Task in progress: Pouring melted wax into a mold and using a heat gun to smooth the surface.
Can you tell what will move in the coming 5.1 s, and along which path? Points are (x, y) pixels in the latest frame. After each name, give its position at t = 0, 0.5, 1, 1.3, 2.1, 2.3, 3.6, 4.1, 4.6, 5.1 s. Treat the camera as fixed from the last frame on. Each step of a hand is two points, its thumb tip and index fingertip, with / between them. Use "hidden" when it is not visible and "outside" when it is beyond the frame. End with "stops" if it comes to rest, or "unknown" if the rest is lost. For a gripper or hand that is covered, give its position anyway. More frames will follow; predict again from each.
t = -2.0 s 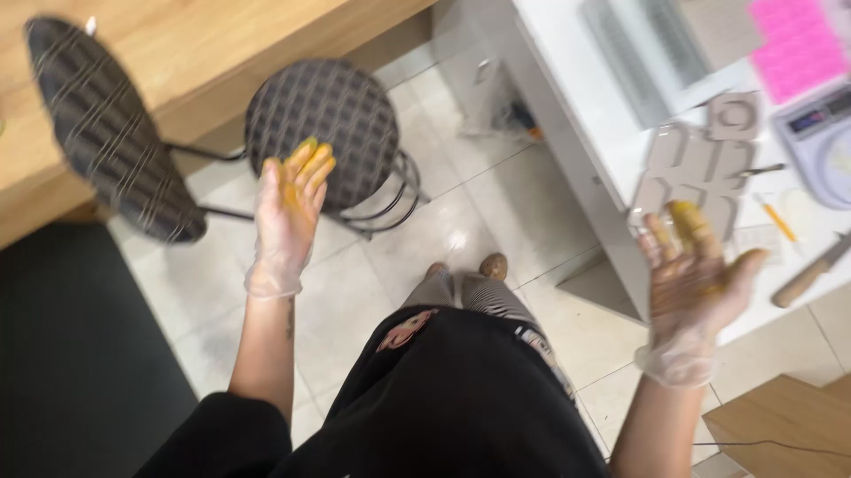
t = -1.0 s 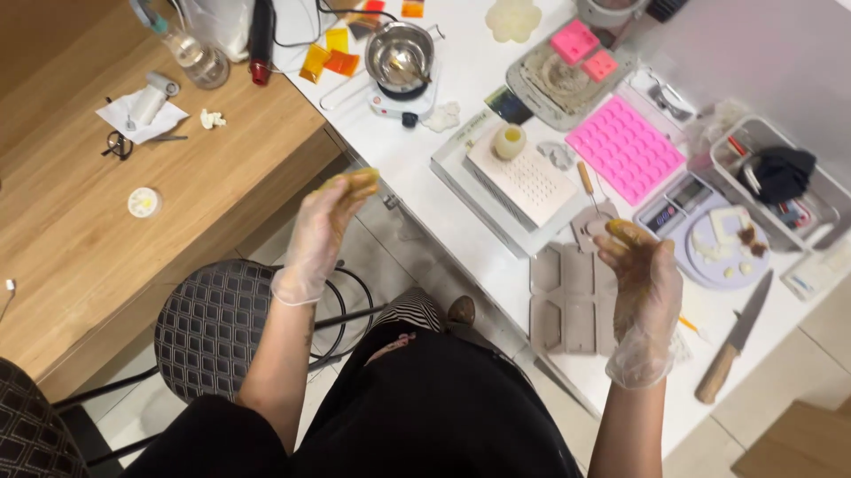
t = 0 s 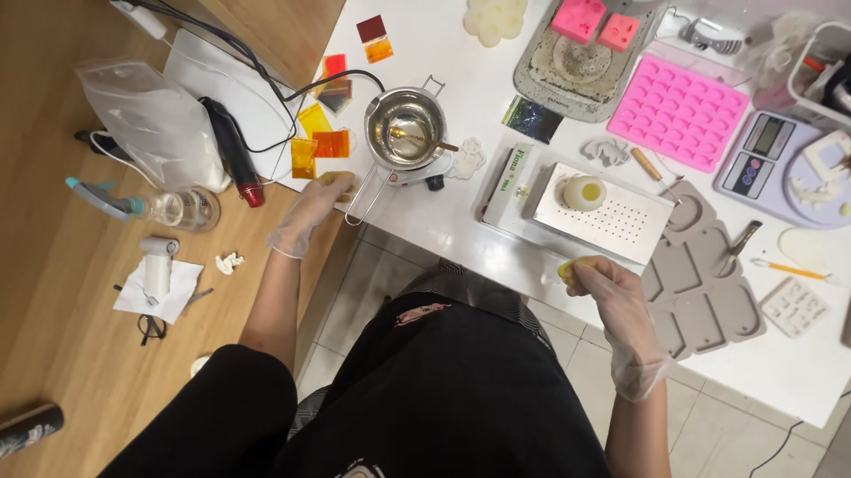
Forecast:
steel melting pot with wire handle: (406, 127) (406, 127) (409, 122) (483, 93) (588, 112) (586, 112) (583, 132) (590, 136) stops
long gold spoon: (425, 141) (425, 141) (425, 141) (502, 117) (582, 138) (600, 142) (623, 166) (632, 172) stops
left hand: (355, 176)/(352, 177) (371, 171)/(369, 176) (374, 158)/(381, 181) (438, 150)/(437, 170) (515, 191)/(504, 191) (514, 187)/(504, 189) (503, 190)/(504, 185) stops
right hand: (574, 264)/(563, 272) (514, 258)/(510, 258) (520, 265)/(513, 264) (591, 200)/(584, 196) (617, 197)/(612, 200) (648, 198)/(636, 198) (668, 210)/(667, 201) (674, 213)/(670, 204) stops

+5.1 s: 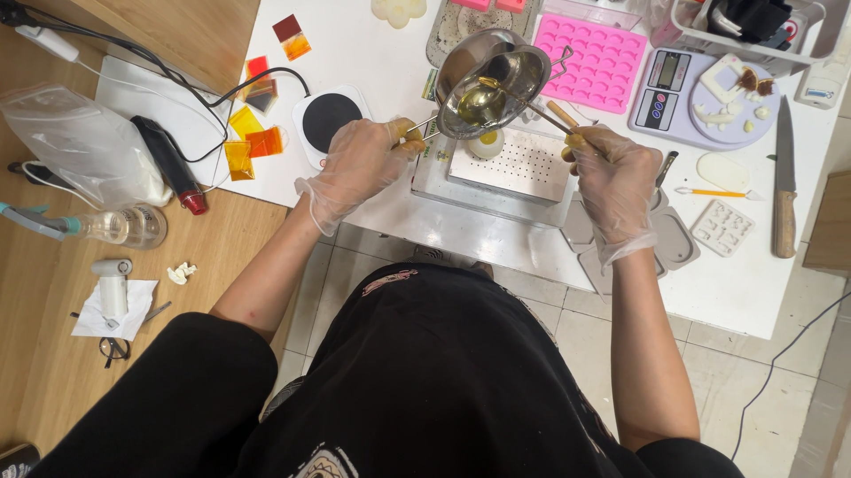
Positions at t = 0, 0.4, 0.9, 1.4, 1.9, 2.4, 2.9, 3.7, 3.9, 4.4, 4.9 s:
steel melting pot with wire handle: (492, 84) (493, 83) (495, 82) (496, 83) (494, 79) (472, 68) (454, 64) (457, 70) (455, 68) (417, 66) (330, 81)
long gold spoon: (545, 116) (545, 114) (546, 115) (547, 115) (545, 113) (539, 102) (533, 98) (539, 97) (534, 96) (469, 69) (356, 97)
left hand: (411, 150)/(414, 140) (411, 149)/(415, 139) (409, 149)/(414, 137) (410, 151)/(415, 137) (414, 150)/(417, 143) (415, 146)/(415, 145) (408, 139)/(408, 141) (409, 144)/(408, 145) (407, 144)/(406, 145) (379, 144)/(383, 159) (318, 152)/(329, 172)
right hand: (573, 140)/(569, 132) (575, 140)/(572, 131) (576, 141)/(574, 132) (577, 139)/(575, 132) (575, 138)/(573, 130) (577, 134)/(574, 127) (574, 130)/(569, 126) (577, 129)/(572, 125) (571, 127)/(568, 122) (513, 88)/(506, 85) (400, 79)/(408, 58)

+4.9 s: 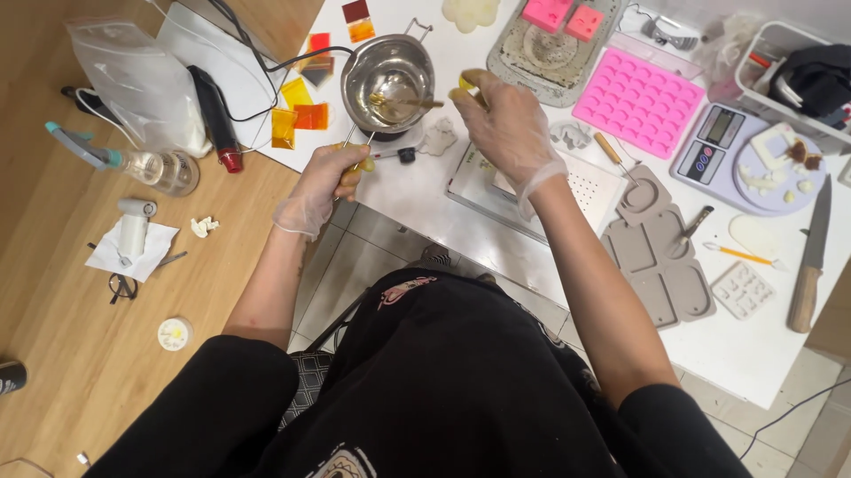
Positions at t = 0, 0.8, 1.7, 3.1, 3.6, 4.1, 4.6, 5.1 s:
steel melting pot with wire handle: (388, 84) outside outside (402, 33) (370, 20) outside outside outside
long gold spoon: (410, 102) outside outside (416, 47) (384, 30) outside outside outside
small white wax figure: hidden hidden outside outside outside outside outside (672, 88)
left hand: (363, 147)/(369, 167) (393, 25)/(377, 39) outside (357, 49)/(355, 61) (334, 57)/(325, 79) outside/(353, 19) outside outside
right hand: (456, 94)/(466, 75) (601, 200)/(597, 186) (619, 216)/(620, 205) (638, 224)/(639, 216) (634, 207)/(635, 197) (627, 60)/(643, 28) outside outside

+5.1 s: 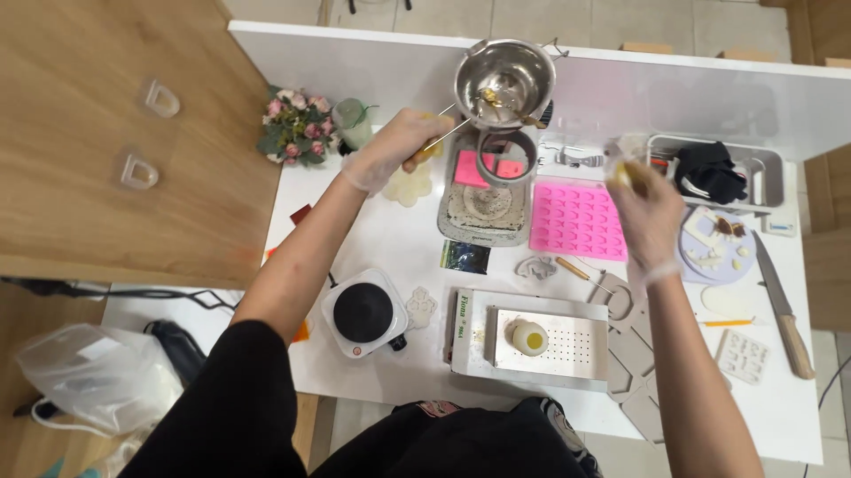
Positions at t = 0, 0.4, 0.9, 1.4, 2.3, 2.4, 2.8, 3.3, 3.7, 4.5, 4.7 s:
steel melting pot with wire handle: (504, 84) (522, 99) (489, 104) stops
long gold spoon: (515, 110) (549, 123) (581, 133) stops
small white handheld blower: outside outside outside outside outside outside outside outside outside outside (287, 451)
small white wax figure: (643, 272) (695, 318) (714, 363) (712, 328) hidden hidden hidden hidden hidden hidden hidden
left hand: (451, 126)/(438, 143) (479, 122)/(467, 144) (421, 104)/(415, 111) (314, 338)/(325, 330) (487, 467)/(480, 446) (502, 448)/(490, 425) (399, 477)/(397, 460) outside outside outside outside
right hand: (607, 183)/(626, 163) (686, 323)/(704, 306) (707, 367)/(726, 350) (707, 331)/(717, 318) (760, 300)/(800, 281) (772, 303)/(805, 285) (714, 387)/(730, 370) outside outside outside outside

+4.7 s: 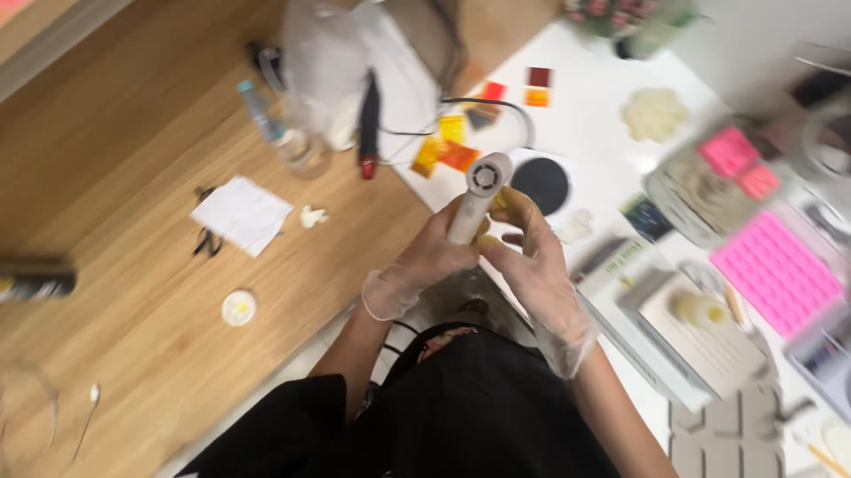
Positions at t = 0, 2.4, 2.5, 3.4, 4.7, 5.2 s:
small white handheld blower: (477, 197) outside outside (765, 450) (721, 388) (720, 380)
translucent cylindrical candle mold: (699, 311) (699, 311) (699, 311) (699, 311) (681, 307) (689, 314)
right hand: (474, 242)/(500, 192) outside outside (777, 411)/(794, 421) (717, 421)/(723, 416) (713, 398)/(731, 396)

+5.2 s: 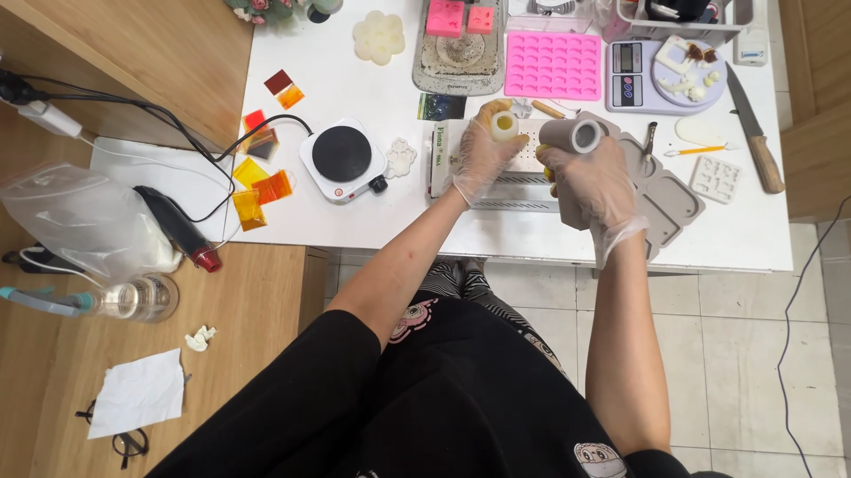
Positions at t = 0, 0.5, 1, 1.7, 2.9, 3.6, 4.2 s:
right hand: (537, 155)/(555, 146) (546, 151)/(558, 147) (554, 144)/(565, 135) (549, 153)/(562, 145) (544, 154)/(557, 151) stops

